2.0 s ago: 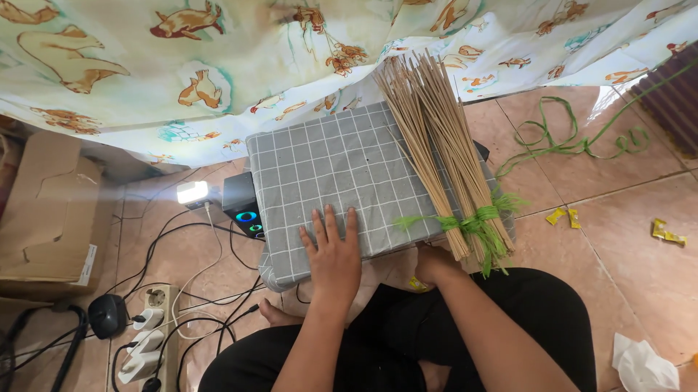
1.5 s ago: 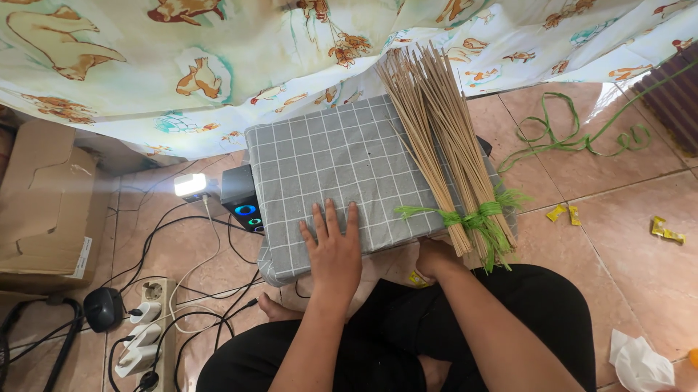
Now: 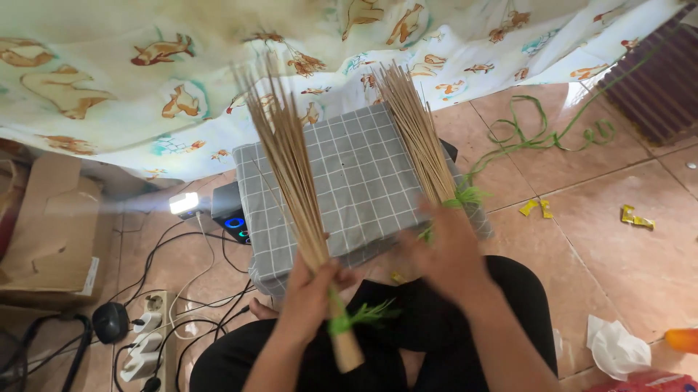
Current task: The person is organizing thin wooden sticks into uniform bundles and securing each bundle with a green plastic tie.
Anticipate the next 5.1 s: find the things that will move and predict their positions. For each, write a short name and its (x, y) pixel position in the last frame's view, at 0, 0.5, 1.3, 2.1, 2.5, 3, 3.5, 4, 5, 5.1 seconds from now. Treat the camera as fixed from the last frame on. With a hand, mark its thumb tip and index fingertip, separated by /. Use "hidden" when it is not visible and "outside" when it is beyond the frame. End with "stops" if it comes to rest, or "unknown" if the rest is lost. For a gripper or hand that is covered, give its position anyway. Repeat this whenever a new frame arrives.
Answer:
bundle of thin wooden sticks: (302, 207) (276, 230) (282, 220) (315, 165) (235, 141) (234, 149) (212, 162) (233, 168) (252, 171) (267, 171)
left hand: (334, 266)/(325, 234) (226, 271)/(228, 256) (248, 260)/(250, 238) (276, 260)/(265, 231) (313, 201)/(302, 196) (314, 196)/(302, 197) (308, 196)/(293, 186) (317, 203)/(309, 195) (330, 209)/(351, 207) (343, 219)/(342, 201)
right hand: (405, 236)/(422, 203) (442, 213)/(457, 180) (444, 212)/(458, 180) (436, 209)/(463, 174) (432, 205)/(464, 182) (449, 206)/(456, 207) (355, 280)/(352, 246) (363, 274)/(363, 267) (361, 270)/(354, 227) (366, 272)/(368, 223)

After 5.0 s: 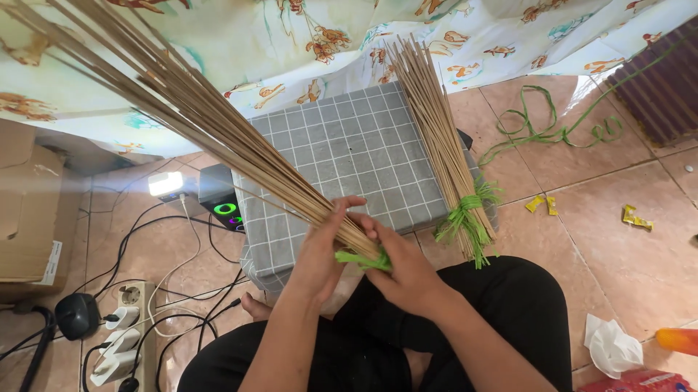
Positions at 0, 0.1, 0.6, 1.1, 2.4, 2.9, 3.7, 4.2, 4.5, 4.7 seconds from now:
bundle of thin wooden sticks: (251, 158) (266, 158) (411, 174) (402, 147) (392, 149) stops
bundle of thin wooden sticks: hidden hidden hidden hidden (243, 179) (226, 178) (166, 191) (225, 171) (263, 168) (253, 179)
green plastic tie: hidden hidden hidden hidden (345, 265) (336, 256) (318, 241) (340, 253) (354, 246) (348, 254)
left hand: (341, 204)/(364, 201) (355, 215)/(350, 193) (365, 243)/(361, 218) (338, 240)/(322, 222) (310, 194)/(323, 205) (305, 196)/(310, 184) (264, 190)/(267, 183) (305, 197)/(308, 195) (321, 195)/(321, 199) (303, 189)/(305, 189)
right hand: (372, 271)/(366, 223) (377, 273)/(379, 218) (458, 278)/(460, 228) (431, 213)/(417, 191) (365, 280)/(358, 226) (352, 258)/(342, 240) (341, 290)/(329, 285) (355, 258)/(343, 243) (372, 231)/(373, 215) (396, 225)/(384, 206)

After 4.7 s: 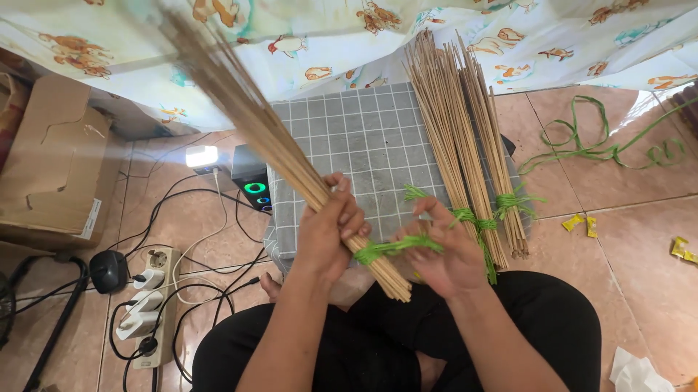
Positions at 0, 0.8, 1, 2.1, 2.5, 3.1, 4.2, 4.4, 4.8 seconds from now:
bundle of thin wooden sticks: (292, 163) (227, 171) (214, 174) (171, 209) (338, 176) (352, 176) (356, 176) (359, 175) (355, 169)
green plastic tie: (380, 250) (375, 236) (376, 231) (444, 176) (414, 166) stops
left hand: (340, 179)/(342, 180) (313, 178)/(324, 179) (304, 180)/(317, 185) (209, 175)/(240, 193) (377, 203)/(392, 221) (354, 209)/(328, 189) (392, 223)/(365, 189) (419, 244)/(386, 193) (414, 243)/(386, 196)
right hand: (432, 228)/(419, 207) (362, 260)/(366, 219) (353, 269)/(378, 196) (428, 171)/(436, 169) (390, 274)/(395, 230) (373, 222)/(356, 244) (410, 246)/(360, 246) (416, 241)/(376, 239) (484, 259)/(465, 248)

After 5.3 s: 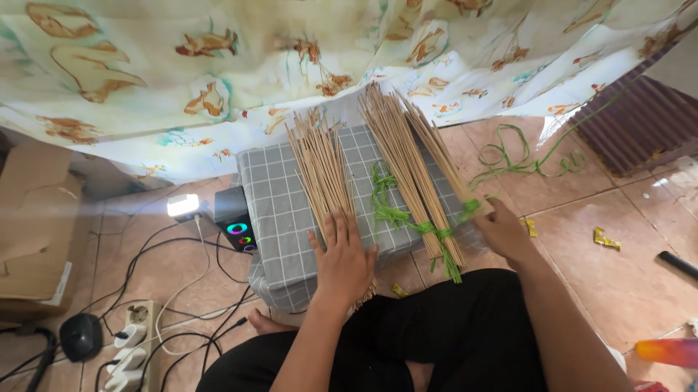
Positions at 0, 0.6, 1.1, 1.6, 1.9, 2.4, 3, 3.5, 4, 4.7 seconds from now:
bundle of thin wooden sticks: (449, 174) (340, 225) (236, 212) (241, 197) (249, 199) (257, 199) (278, 207) (258, 206) (250, 208) (232, 226)
green plastic tie: (471, 207) (413, 294) (339, 269) (338, 264) (336, 260) (344, 254) (371, 269) (363, 258) (363, 253) (368, 251)
left hand: (374, 246)/(349, 215) (388, 255)/(405, 223) (301, 219)/(305, 206) (311, 216)/(306, 205) (303, 212)/(301, 200) (305, 209)/(306, 209) (329, 220)/(328, 209) (309, 216)/(329, 217) (299, 217)/(335, 223) (265, 219)/(298, 225)
right hand: (476, 223)/(487, 201) (440, 295)/(424, 310) (379, 275)/(390, 220) (360, 276)/(358, 277) (362, 276)/(362, 272) (362, 268)/(357, 248) (418, 224)/(375, 218) (384, 237)/(361, 230) (348, 265)/(347, 234) (347, 257)/(343, 228)

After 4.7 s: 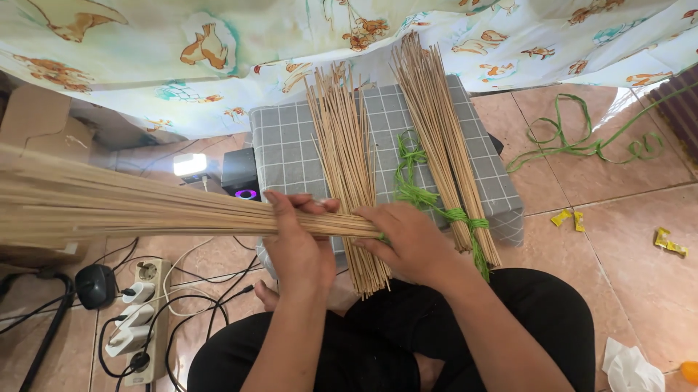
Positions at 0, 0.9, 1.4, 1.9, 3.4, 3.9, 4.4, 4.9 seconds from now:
bundle of thin wooden sticks: (202, 212) (304, 206) (320, 206) (338, 190) (295, 175) stops
bundle of thin wooden sticks: (457, 155) (457, 155) (457, 155) (457, 155) (499, 147) (331, 187) (253, 159) (255, 157)
green plastic tie: (384, 236) (421, 183) stops
green plastic tie: (478, 226) (478, 226) (478, 226) (478, 226) (508, 238) (412, 286) (372, 251) (364, 257)
left hand: (264, 194)/(303, 203) (324, 206)/(324, 191) (316, 186)/(314, 196) (321, 187)/(308, 189) (323, 189)/(326, 183) (397, 229)/(415, 211) (348, 201)/(347, 182) (342, 193)/(348, 187)
right hand: (359, 241)/(357, 209) (356, 288)/(355, 232) (411, 220)/(424, 184) (378, 233)/(386, 203) (511, 209)/(523, 186) (417, 261)/(392, 246) (378, 271)/(376, 237) (382, 255)/(379, 253)

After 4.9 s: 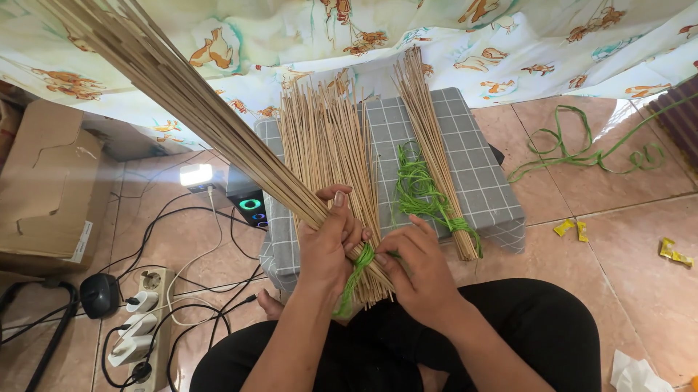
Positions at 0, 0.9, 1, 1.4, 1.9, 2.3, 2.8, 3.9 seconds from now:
bundle of thin wooden sticks: (256, 161) (274, 165) (289, 172) (257, 182) (232, 181) (211, 198) (193, 214) (336, 182)
green plastic tie: (363, 259) (359, 268) (365, 274) (369, 261) (390, 246) (385, 248) (428, 189) (428, 189)
left hand: (342, 197)/(348, 191) (347, 198)/(357, 195) (353, 201)/(365, 202) (316, 193)/(332, 199) (332, 202)/(354, 233) (315, 198)/(344, 229) (251, 200)/(294, 229) (351, 180)/(325, 185)
right hand: (380, 259)/(378, 256) (381, 266)/(381, 257) (384, 255)/(386, 275) (454, 218)/(425, 244) (383, 254)/(372, 228) (367, 252)/(367, 225) (409, 182)/(437, 146) (365, 216)/(364, 216)

